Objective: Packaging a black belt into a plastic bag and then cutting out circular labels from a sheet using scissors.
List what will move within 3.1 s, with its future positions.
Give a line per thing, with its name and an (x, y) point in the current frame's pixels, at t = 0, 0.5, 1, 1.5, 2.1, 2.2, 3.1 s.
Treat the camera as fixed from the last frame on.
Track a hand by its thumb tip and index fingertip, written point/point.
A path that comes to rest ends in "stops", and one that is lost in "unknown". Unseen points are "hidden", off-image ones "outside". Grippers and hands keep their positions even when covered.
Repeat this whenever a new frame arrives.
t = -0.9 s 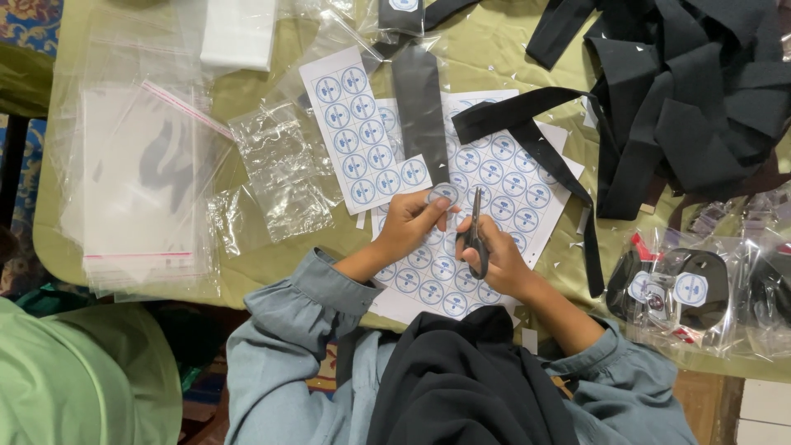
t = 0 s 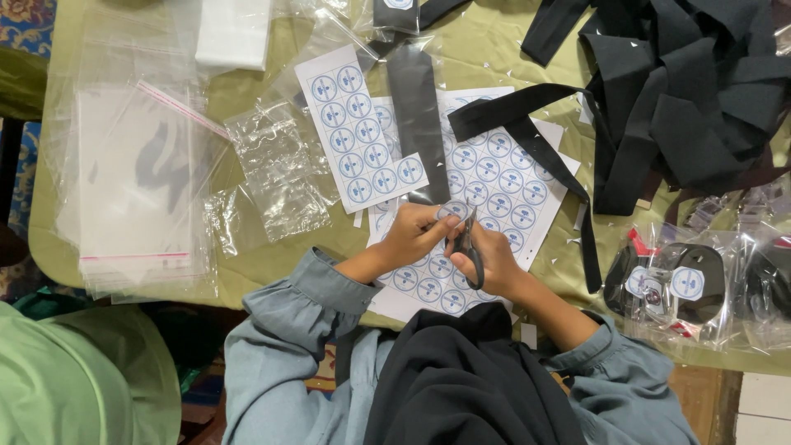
left hand: (460, 214)/(451, 241) (465, 214)/(450, 242) (463, 213)/(442, 240) (462, 208)/(436, 238) (454, 206)/(436, 234) (454, 206)/(442, 234) (449, 211)/(448, 228)

